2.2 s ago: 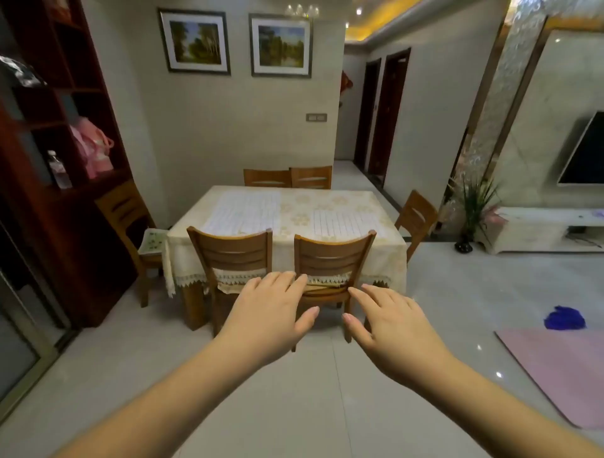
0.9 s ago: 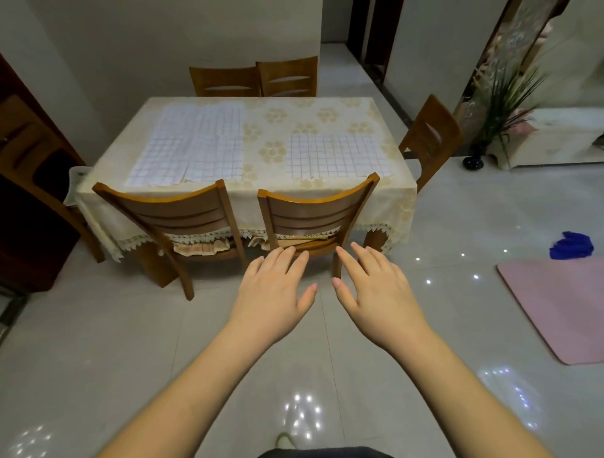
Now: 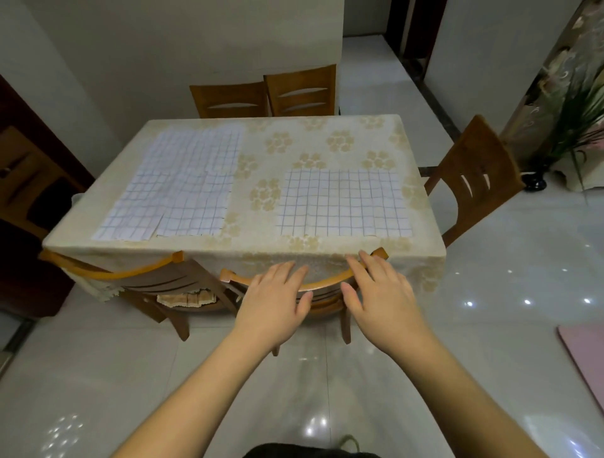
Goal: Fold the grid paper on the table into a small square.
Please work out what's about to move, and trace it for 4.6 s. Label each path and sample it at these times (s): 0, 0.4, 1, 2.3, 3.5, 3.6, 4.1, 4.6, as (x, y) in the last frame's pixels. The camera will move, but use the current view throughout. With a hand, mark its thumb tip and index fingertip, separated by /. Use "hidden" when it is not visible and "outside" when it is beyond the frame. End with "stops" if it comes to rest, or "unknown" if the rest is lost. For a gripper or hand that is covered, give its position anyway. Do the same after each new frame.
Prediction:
white grid paper sheet: (343, 202) (343, 202) (343, 202) (342, 201) (383, 205) (382, 208) stops
left hand: (312, 289)/(306, 263) (310, 234)/(304, 214) (300, 197)/(300, 190) (288, 204)/(289, 207) (365, 201)/(365, 194) (359, 204)/(356, 200) (369, 203)/(357, 213) (361, 216)/(349, 214)
right hand: (342, 279)/(348, 252) (335, 228)/(339, 212) (329, 203)/(334, 193) (341, 231)/(341, 221) (414, 190)/(413, 193) (416, 189)/(416, 186) (404, 217)/(407, 202) (394, 228)/(390, 217)

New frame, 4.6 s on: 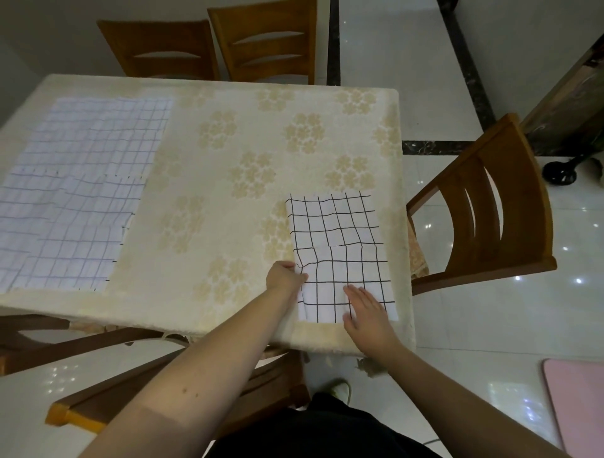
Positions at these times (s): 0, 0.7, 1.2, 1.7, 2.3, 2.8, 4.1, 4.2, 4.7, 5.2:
white grid paper sheet: (340, 255) (319, 265) (319, 257) (309, 255) (315, 270) (274, 254) (250, 270) (248, 270) (246, 273) (258, 272)
left hand: (307, 275)/(293, 266) (292, 276)/(281, 256) (310, 285)/(308, 283) (296, 274)/(302, 284) (277, 248)/(281, 250) (211, 219)/(215, 221) (186, 277)/(190, 274) (184, 277)/(184, 275) (187, 281)/(195, 288) (252, 300)/(242, 301)
right hand: (346, 309)/(346, 285) (286, 300)/(301, 286) (314, 308)/(325, 293) (335, 316)/(326, 312) (354, 311)/(348, 302) (340, 265)/(328, 250) (278, 326)/(276, 297) (277, 324)/(274, 296) (291, 275)/(290, 260) (292, 244)/(291, 231)

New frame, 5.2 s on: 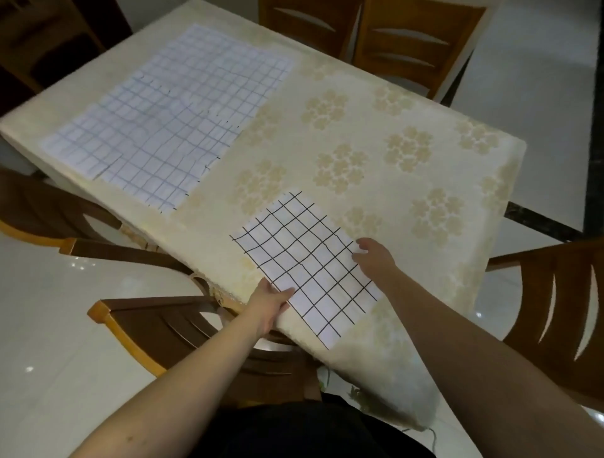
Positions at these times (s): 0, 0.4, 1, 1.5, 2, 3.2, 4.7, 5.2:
white grid paper sheet: (310, 266) (302, 268) (288, 258) (286, 255) (293, 247) (266, 271) (298, 271) (298, 270)
left hand: (294, 291)/(281, 286) (271, 285)/(266, 284) (262, 263)/(260, 269) (245, 241)/(238, 233) (244, 233)/(242, 231) (225, 260)/(224, 253) (284, 238)/(284, 226) (292, 239)/(303, 234)
right hand: (354, 256)/(357, 242) (329, 249)/(339, 237) (331, 232)/(334, 240) (326, 233)/(326, 225) (344, 233)/(346, 231) (311, 288)/(322, 278) (329, 288)/(331, 280) (320, 286)/(339, 273)

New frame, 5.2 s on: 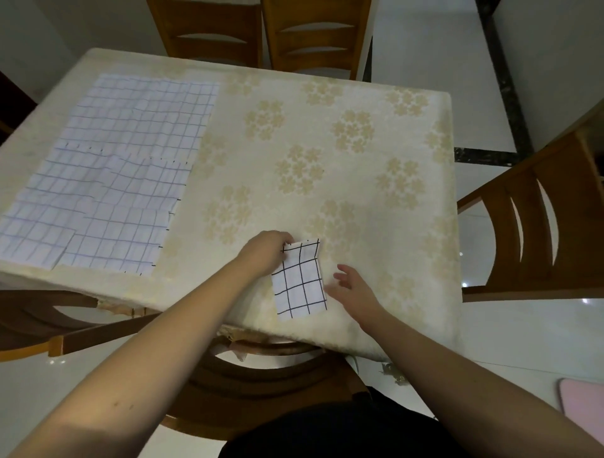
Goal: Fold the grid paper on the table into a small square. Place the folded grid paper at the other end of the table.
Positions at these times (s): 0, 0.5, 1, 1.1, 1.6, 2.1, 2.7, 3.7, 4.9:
white grid paper sheet: (298, 279) (276, 271) (286, 312) (300, 324) (413, 392) outside outside outside outside
left hand: (282, 252)/(290, 243) (242, 267)/(245, 252) (244, 290)/(233, 303) (258, 298)/(246, 311) (356, 347)/(361, 355) outside outside outside outside
right hand: (324, 285)/(336, 266) (306, 287)/(305, 282) (325, 306)/(335, 321) (341, 319)/(361, 345) (474, 410)/(475, 399) outside outside outside outside

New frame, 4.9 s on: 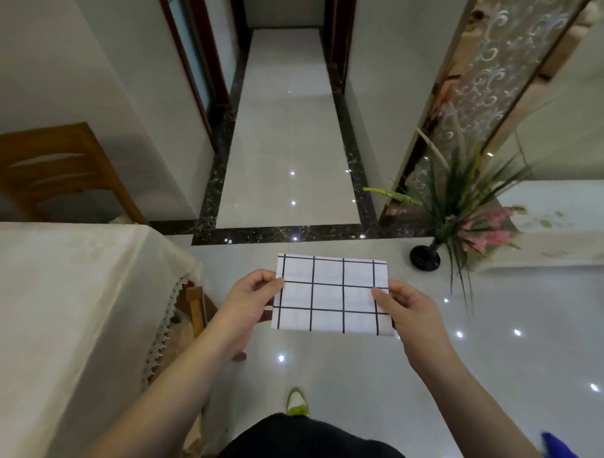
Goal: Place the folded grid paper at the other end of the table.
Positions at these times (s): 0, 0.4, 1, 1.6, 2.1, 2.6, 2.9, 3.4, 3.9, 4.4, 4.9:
white grid paper sheet: (331, 294) (316, 228) (306, 155) (225, 139) (160, 134) (112, 134) (99, 153) (87, 217) (96, 257) (90, 259) (93, 263)
left hand: (282, 279)/(286, 284) (273, 219)/(277, 224) (268, 154)/(272, 157) (191, 147)/(196, 148) (127, 146)/(133, 147) (90, 151)/(96, 154) (84, 173)/(89, 173) (63, 246)/(66, 251) (70, 286)/(73, 293) (100, 266)/(78, 270) (102, 267)/(66, 288)
right hand: (375, 292)/(370, 283) (350, 220)/(349, 215) (330, 142)/(326, 139) (244, 124)/(239, 121) (177, 118)/(171, 116) (119, 117)/(114, 118) (97, 136)/(93, 141) (89, 198)/(89, 200) (102, 237)/(108, 235) (96, 259)/(84, 262) (99, 252)/(79, 248)

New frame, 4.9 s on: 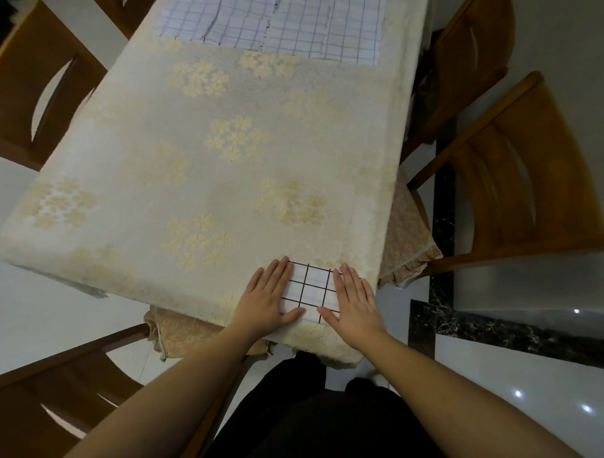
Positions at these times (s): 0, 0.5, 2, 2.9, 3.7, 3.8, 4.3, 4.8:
left hand: (302, 306)/(286, 265) (293, 305)/(278, 273) outside outside outside outside outside outside
right hand: (321, 303)/(339, 268) (335, 312)/(345, 269) outside outside outside outside outside outside

